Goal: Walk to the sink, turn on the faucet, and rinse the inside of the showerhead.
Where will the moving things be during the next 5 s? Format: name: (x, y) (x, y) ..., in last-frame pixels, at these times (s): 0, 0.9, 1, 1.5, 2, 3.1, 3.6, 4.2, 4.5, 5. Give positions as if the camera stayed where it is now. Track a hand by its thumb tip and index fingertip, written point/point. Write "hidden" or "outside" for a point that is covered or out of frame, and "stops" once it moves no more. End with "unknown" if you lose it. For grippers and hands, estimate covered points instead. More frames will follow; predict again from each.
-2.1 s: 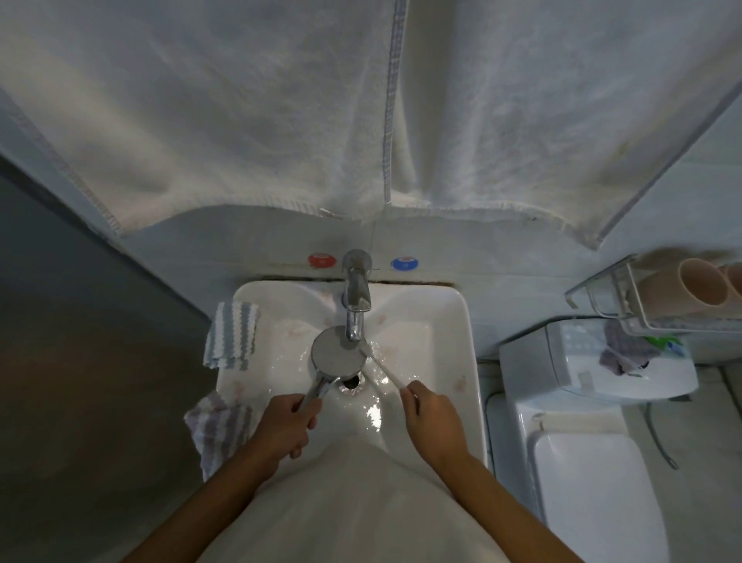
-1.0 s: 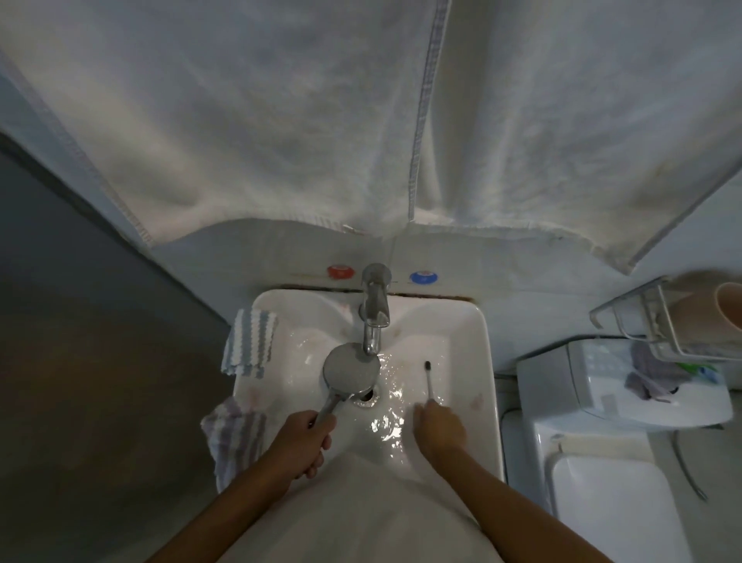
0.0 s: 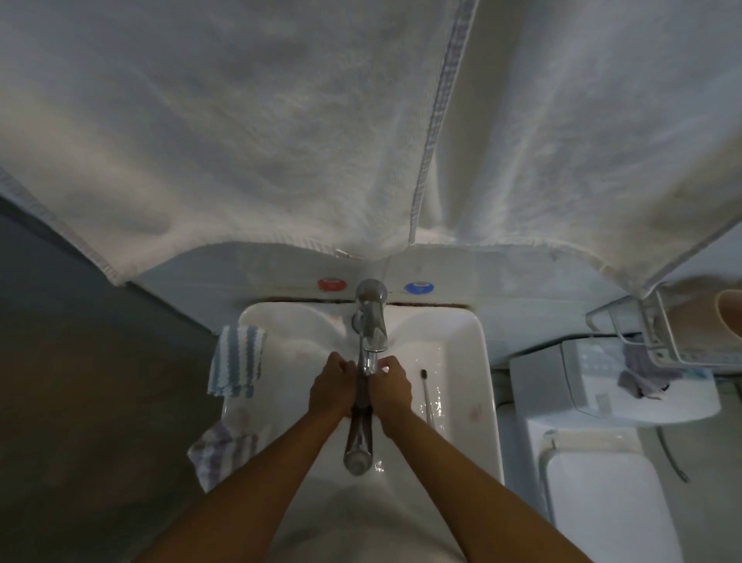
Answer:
chrome handheld showerhead: (362, 412) (378, 429) (369, 423) (374, 424) (367, 391) (380, 390) (370, 393) (368, 394) (374, 395) (373, 402)
left hand: (354, 359)/(348, 370) (372, 367)/(358, 365) (354, 359)/(349, 365) (381, 360)/(365, 366) (335, 369)/(327, 365) (379, 395)/(388, 373) (353, 354)/(361, 366) (338, 364)/(339, 365) (367, 401)/(363, 364) (366, 380)/(357, 374)
right hand: (370, 367)/(370, 370) (376, 358)/(365, 377) (368, 367)/(364, 371) (378, 359)/(373, 378) (371, 408)/(378, 429) (393, 406)/(396, 411) (394, 404)/(401, 409) (389, 406)/(394, 407) (385, 407)/(393, 407) (388, 416)/(394, 418)

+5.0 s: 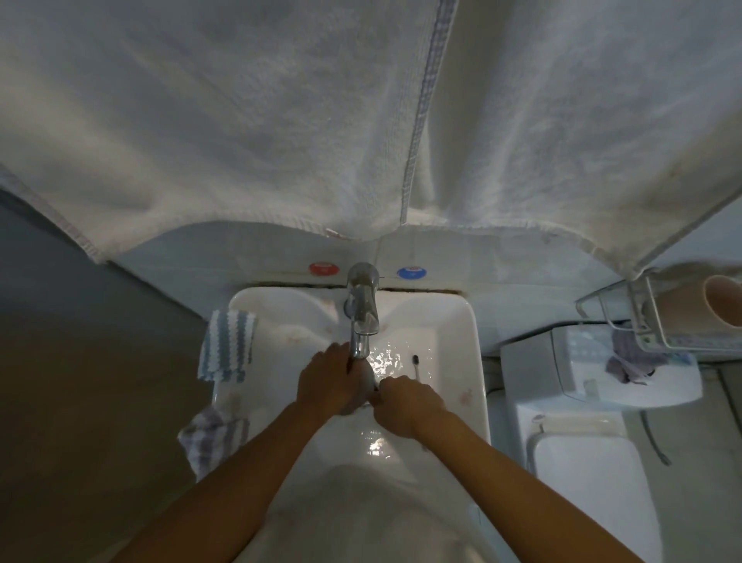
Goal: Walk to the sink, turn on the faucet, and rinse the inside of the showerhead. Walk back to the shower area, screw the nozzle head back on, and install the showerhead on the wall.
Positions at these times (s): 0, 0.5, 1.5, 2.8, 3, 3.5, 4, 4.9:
chrome handheld showerhead: (364, 387) (361, 374) (368, 373) (430, 366) (428, 367) (494, 390) outside outside
left hand: (358, 365)/(349, 359) (323, 353)/(362, 363) (315, 350)/(322, 383) (325, 427)/(338, 437) (333, 437)/(346, 446) (359, 468)/(375, 482) (402, 485)/(422, 496) outside
right hand: (379, 399)/(386, 402) (381, 386)/(389, 398) (371, 380)/(366, 395) (439, 389)/(446, 400) (437, 394)/(443, 401) (479, 404)/(490, 422) outside outside

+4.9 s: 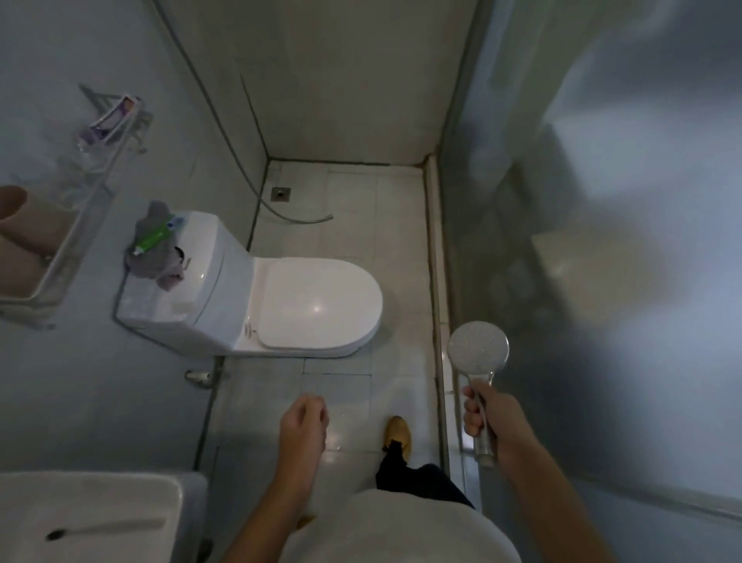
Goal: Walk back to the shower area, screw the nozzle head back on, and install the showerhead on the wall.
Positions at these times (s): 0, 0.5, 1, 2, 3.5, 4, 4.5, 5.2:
chrome handheld showerhead: (479, 370) (503, 303) (497, 210) (399, 99) (351, 47) (350, 95) (348, 157) (349, 203)
flexible metal shower hose: (220, 128) (220, 128) (220, 128) (220, 128) (220, 128) (220, 128) (220, 128) (290, 220)
left hand: (318, 408)/(320, 421) (404, 315)/(412, 327) (419, 218)/(426, 224) (362, 110)/(369, 106) (331, 59)/(334, 58) (330, 98)/(337, 110) (332, 175)/(336, 178) (325, 217)/(326, 217)
right hand: (471, 384)/(462, 394) (493, 320)/(489, 325) (490, 222)/(488, 228) (398, 108)/(398, 109) (354, 51)/(356, 51) (351, 98)/(353, 98) (348, 161)/(348, 161) (348, 207)/(347, 208)

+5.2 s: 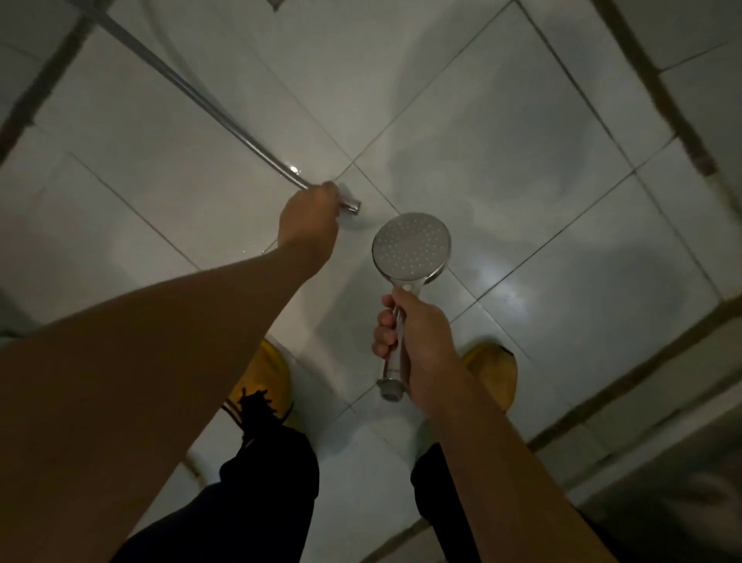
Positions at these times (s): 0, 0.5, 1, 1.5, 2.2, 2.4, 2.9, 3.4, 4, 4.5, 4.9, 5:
chrome handheld showerhead: (407, 282) (421, 268) (636, 228) hidden hidden hidden hidden hidden hidden hidden hidden hidden
flexible metal shower hose: (215, 113) (202, 99) outside hidden hidden hidden hidden hidden hidden hidden hidden hidden
left hand: (322, 209)/(333, 202) (335, 210)/(334, 193) (247, 251)/(246, 238) unknown
right hand: (391, 292)/(380, 303) (404, 276)/(393, 288) (552, 251)/(517, 318) unknown

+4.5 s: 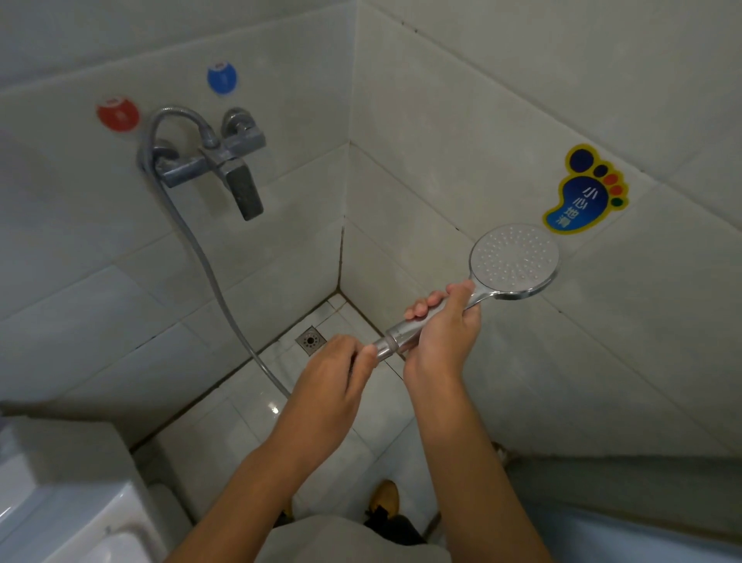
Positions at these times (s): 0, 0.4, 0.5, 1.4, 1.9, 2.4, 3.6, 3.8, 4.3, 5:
chrome handheld showerhead: (482, 287) (480, 287) (481, 287) (488, 299) (494, 299) (505, 301) (498, 291) (496, 294) (495, 297) (490, 297)
flexible metal shower hose: (212, 279) (218, 279) (218, 279) (212, 290) (221, 291) (214, 293) stops
left hand: (373, 348)/(377, 363) (375, 349)/(379, 369) (379, 354)/(377, 366) (388, 380)/(374, 369) (381, 388)/(390, 386) (373, 381)/(384, 348) (372, 379)/(372, 382) (373, 378)/(375, 378) (372, 377)/(381, 388) (375, 375)/(377, 380)
right hand: (460, 279)/(441, 292) (457, 280)/(440, 293) (457, 282)/(441, 293) (463, 292)/(443, 304) (469, 292)/(450, 304) (480, 288)/(462, 302) (474, 286)/(453, 300) (471, 289)/(451, 302) (469, 292)/(449, 304) (465, 292)/(446, 303)

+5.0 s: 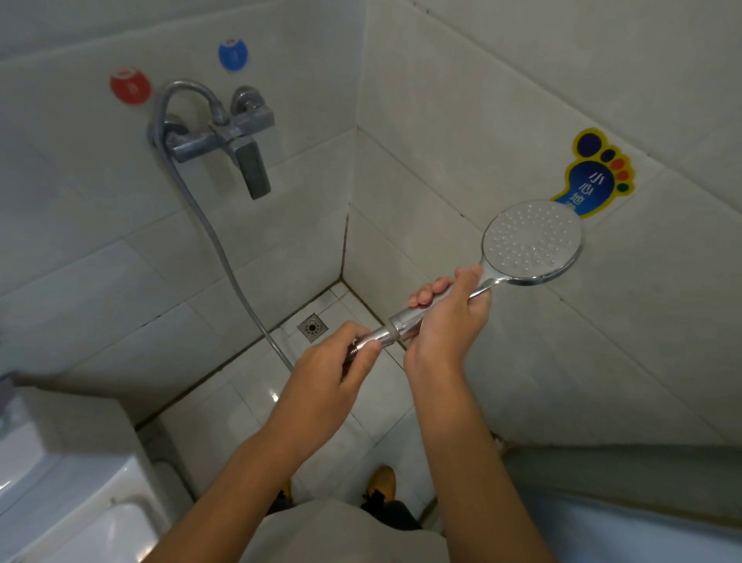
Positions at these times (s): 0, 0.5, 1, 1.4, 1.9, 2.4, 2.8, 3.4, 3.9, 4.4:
chrome handheld showerhead: (494, 272) (494, 279) (489, 285) (490, 287) (490, 288) (491, 289) (491, 285) (490, 281) (490, 283) (488, 289)
left hand: (380, 344)/(381, 349) (383, 346)/(381, 337) (378, 339)/(378, 347) (385, 343)/(382, 342) (378, 344)/(380, 345) (376, 345)/(378, 349) (384, 344)/(379, 330) (378, 334)/(380, 342) (381, 342)/(380, 347) (376, 351)/(371, 360)
right hand: (469, 267)/(451, 278) (468, 272)/(447, 285) (467, 275)/(446, 288) (469, 276)/(448, 290) (466, 278)/(445, 291) (465, 277)/(445, 292) (467, 273)/(446, 286) (465, 270)/(446, 283) (466, 272)/(447, 284) (464, 278)/(443, 290)

